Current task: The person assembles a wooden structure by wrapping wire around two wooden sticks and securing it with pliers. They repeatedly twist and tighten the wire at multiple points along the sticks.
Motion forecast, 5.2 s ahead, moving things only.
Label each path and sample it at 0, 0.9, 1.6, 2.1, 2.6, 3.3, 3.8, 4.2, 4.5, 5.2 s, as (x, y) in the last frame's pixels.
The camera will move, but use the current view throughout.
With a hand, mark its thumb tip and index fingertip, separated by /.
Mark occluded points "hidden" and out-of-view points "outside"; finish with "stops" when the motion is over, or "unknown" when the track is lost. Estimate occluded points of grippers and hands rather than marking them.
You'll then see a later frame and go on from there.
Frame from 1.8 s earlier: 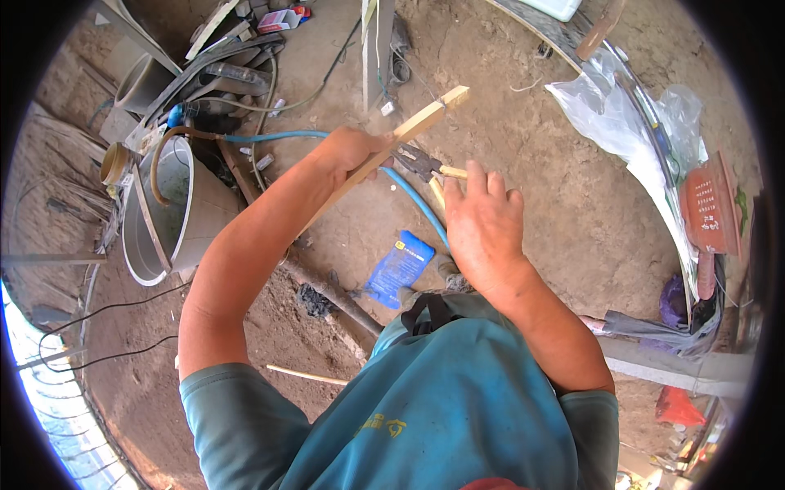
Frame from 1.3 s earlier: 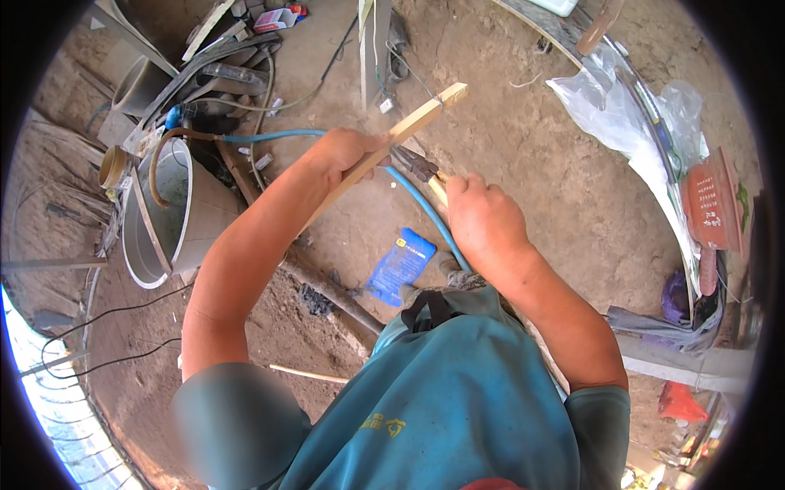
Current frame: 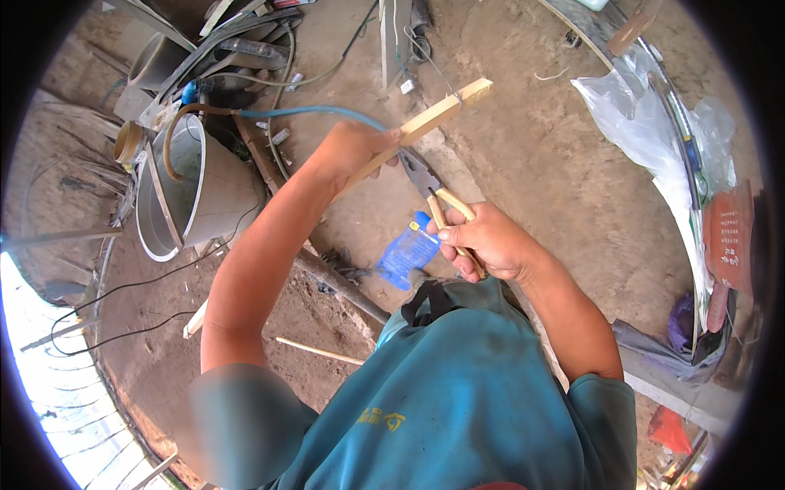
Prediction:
long wooden stick with wire loops: (363, 171) (353, 180) (350, 185) (350, 183) (348, 184) (349, 185) (358, 170) (358, 170) (354, 175) (352, 180)
pliers with yellow handles: (435, 194) (422, 210) (417, 220) (425, 218) (437, 199) (434, 195) (445, 192) (439, 200) (419, 211) (439, 202)
left hand: (400, 132)/(393, 151) (382, 146)/(376, 162) (380, 155)/(376, 168) (382, 152)/(376, 167) (382, 144)/(376, 162) (391, 139)/(384, 158) (400, 139)/(391, 157) (395, 139)/(388, 162) (380, 135)/(378, 164) (376, 137)/(378, 158)
right hand: (441, 231)/(433, 233) (432, 236)/(411, 251) (437, 254)/(408, 259) (445, 241)/(427, 256) (445, 230)/(448, 204) (439, 228)/(449, 209) (450, 217)/(468, 202) (441, 217)/(442, 236) (436, 217)/(407, 245) (441, 230)/(449, 213)

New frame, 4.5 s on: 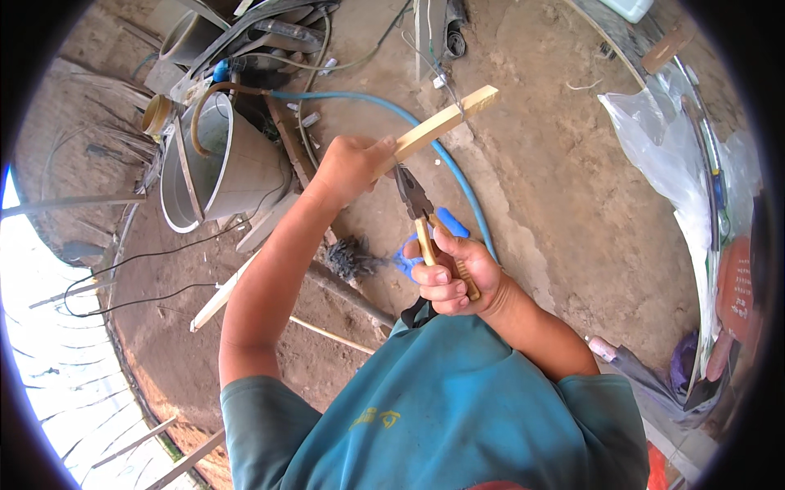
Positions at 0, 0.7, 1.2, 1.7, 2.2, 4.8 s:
long wooden stick with wire loops: (365, 174) (363, 178) (367, 177) (371, 178) (377, 174) (365, 210)
pliers with yellow handles: (423, 218) (448, 209) (449, 196) (452, 196) (456, 204) (488, 142)
left hand: (393, 137)/(390, 165) (390, 138)/(392, 157) (399, 132)/(399, 161) (402, 134)/(402, 160) (405, 140)/(404, 156) (410, 210)/(407, 179)
right hand: (439, 225)/(406, 250) (447, 237)/(457, 221) (450, 228)/(463, 211) (455, 229)/(469, 217) (454, 224)/(470, 213) (442, 192)/(453, 157)

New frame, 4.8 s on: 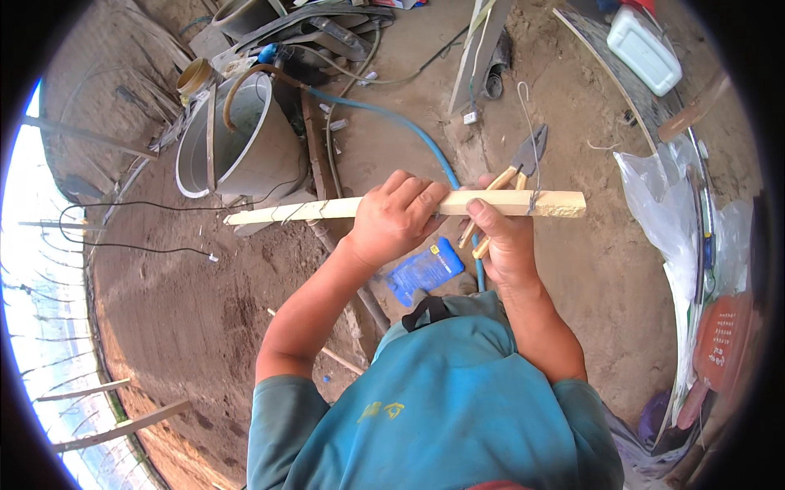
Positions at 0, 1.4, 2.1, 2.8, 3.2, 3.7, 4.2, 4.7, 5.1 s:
long wooden stick with wire loops: (399, 206) (322, 206) (323, 209) (304, 229) (304, 222) (310, 215) (290, 224) (280, 226) (276, 232)
pliers with yellow handles: (518, 171) (531, 174) (348, 189) (288, 220) (291, 210) (280, 215) (308, 208) (317, 250) (302, 247)
left hand: (436, 217)/(443, 187) (302, 211)/(301, 201) (337, 194)/(330, 189) (356, 207)/(355, 204) (245, 320)/(244, 309) (219, 293)/(225, 270) (229, 292)/(232, 265) (246, 281)/(243, 255) (250, 287)/(245, 260)
right hand: (472, 204)/(484, 179) (517, 164)/(511, 164) (343, 225)/(343, 211) (302, 242)/(293, 217) (300, 236)/(296, 210) (291, 238)/(292, 211) (311, 230)/(317, 208) (347, 258)/(339, 258) (324, 253)/(321, 250)

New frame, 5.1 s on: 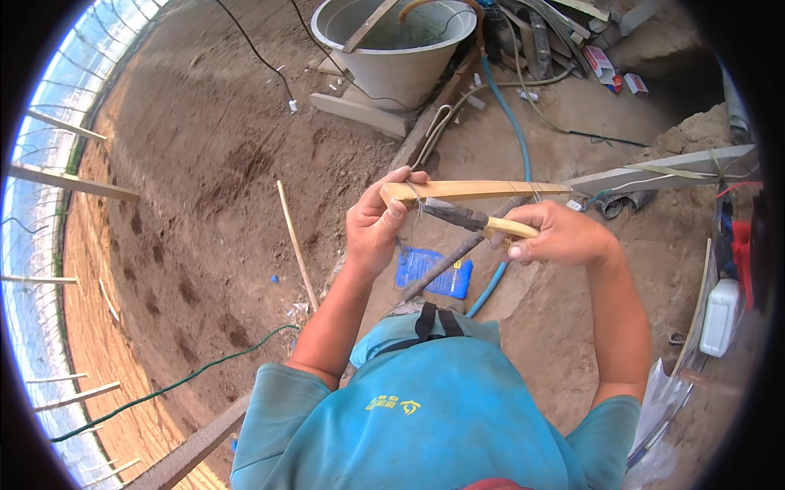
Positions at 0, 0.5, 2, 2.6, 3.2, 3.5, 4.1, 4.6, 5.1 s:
long wooden stick with wire loops: (481, 189) (477, 195) (489, 203) (489, 200) (488, 234) (492, 229) (494, 226) (513, 204) (505, 178)
pliers with yellow handles: (486, 224) (480, 212) (483, 255) (501, 281) (559, 326) (541, 293) (548, 278) (572, 270) (663, 382)
left hand: (400, 205)/(407, 169) (398, 220)/(406, 178) (408, 228)/(414, 187) (409, 223)/(410, 183) (405, 226)/(417, 193) (405, 222)/(417, 190) (404, 220)/(415, 186) (385, 197)/(401, 169) (362, 160)/(377, 136)
right hand: (508, 256)/(495, 242) (511, 235)/(500, 229) (511, 271)/(483, 285) (467, 285)/(491, 272) (481, 291)/(507, 282) (471, 287)/(493, 273) (494, 287)/(511, 276) (541, 283)/(548, 285) (644, 384)/(646, 394)

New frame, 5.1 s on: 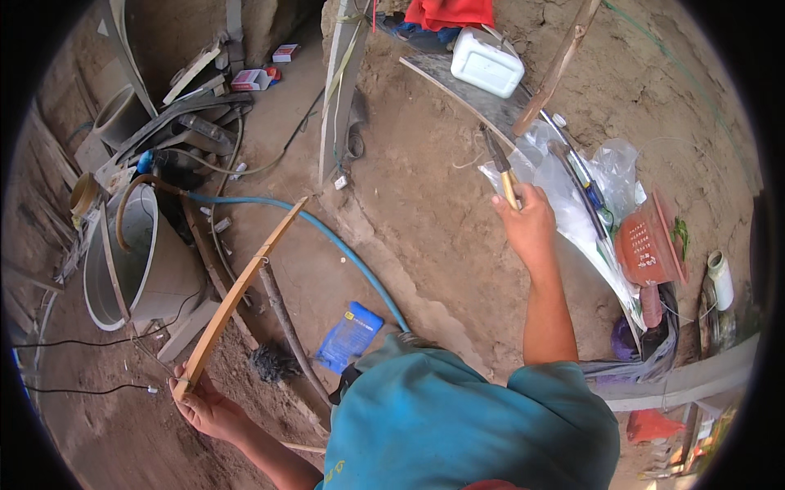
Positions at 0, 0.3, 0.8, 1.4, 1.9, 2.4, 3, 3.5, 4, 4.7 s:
long wooden stick with wire loops: (238, 289) (226, 293) (204, 323) (213, 344) (180, 287) (165, 296) (162, 310) (158, 322) (182, 297) (191, 290)
pliers with yellow handles: (504, 170) (552, 162) (510, 174) (557, 193) stops
thin piece of metal wire: hidden hidden hidden hidden hidden (153, 430) (172, 445) (182, 439) (166, 395) (177, 356)
left hand: (181, 399)/(173, 374) (175, 395)/(168, 374) (173, 407)/(166, 387) (181, 448)/(169, 421) (114, 406)/(116, 380) (122, 383)/(97, 355) (128, 401)/(107, 375) (137, 390)/(112, 362) (148, 396)/(156, 378) (163, 358)/(170, 358)
right hand: (496, 197)/(512, 192) (549, 179)/(561, 170) (495, 176)/(503, 160) (226, 333)/(210, 321) (175, 314)/(181, 296) (173, 319)/(175, 306) (173, 334)/(175, 313) (170, 355)/(141, 326) (190, 325)/(167, 298) (197, 317)/(174, 290)

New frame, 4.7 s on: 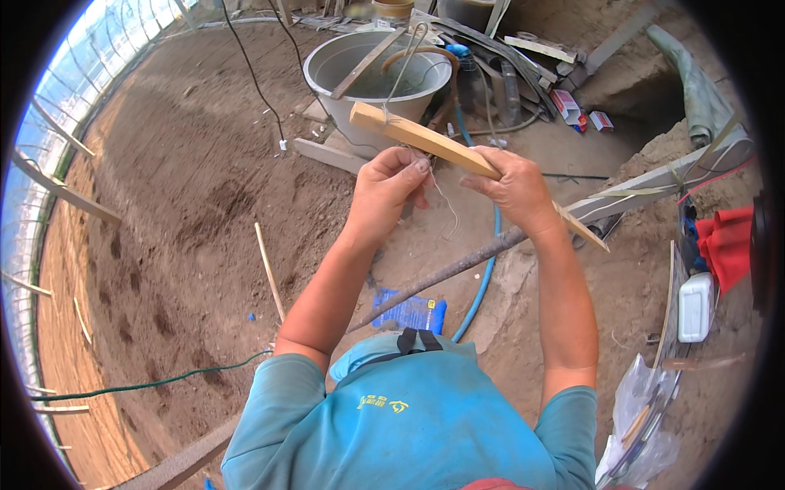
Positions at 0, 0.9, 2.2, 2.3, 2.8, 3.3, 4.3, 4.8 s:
long wooden stick with wire loops: (487, 169) (498, 181) (502, 192) (503, 192) (505, 201) (508, 207) (519, 232) (523, 238)
thin piece of metal wire: (432, 175) (442, 206) (490, 188) (487, 189) (496, 210) (471, 214) (492, 178) (521, 202)
left hand: (421, 160)/(422, 168) (451, 178)/(453, 183) (460, 172)/(451, 166) (453, 171)/(445, 175) (460, 163)/(469, 175) (470, 158)/(473, 170) (489, 209)/(484, 210) (502, 261)/(490, 226)
right hand: (466, 182)/(474, 150) (473, 187)/(489, 152) (485, 194)/(492, 184) (481, 195)/(488, 186) (479, 198)/(491, 189) (467, 200)/(480, 195) (487, 188)/(484, 191) (517, 208)/(510, 208)

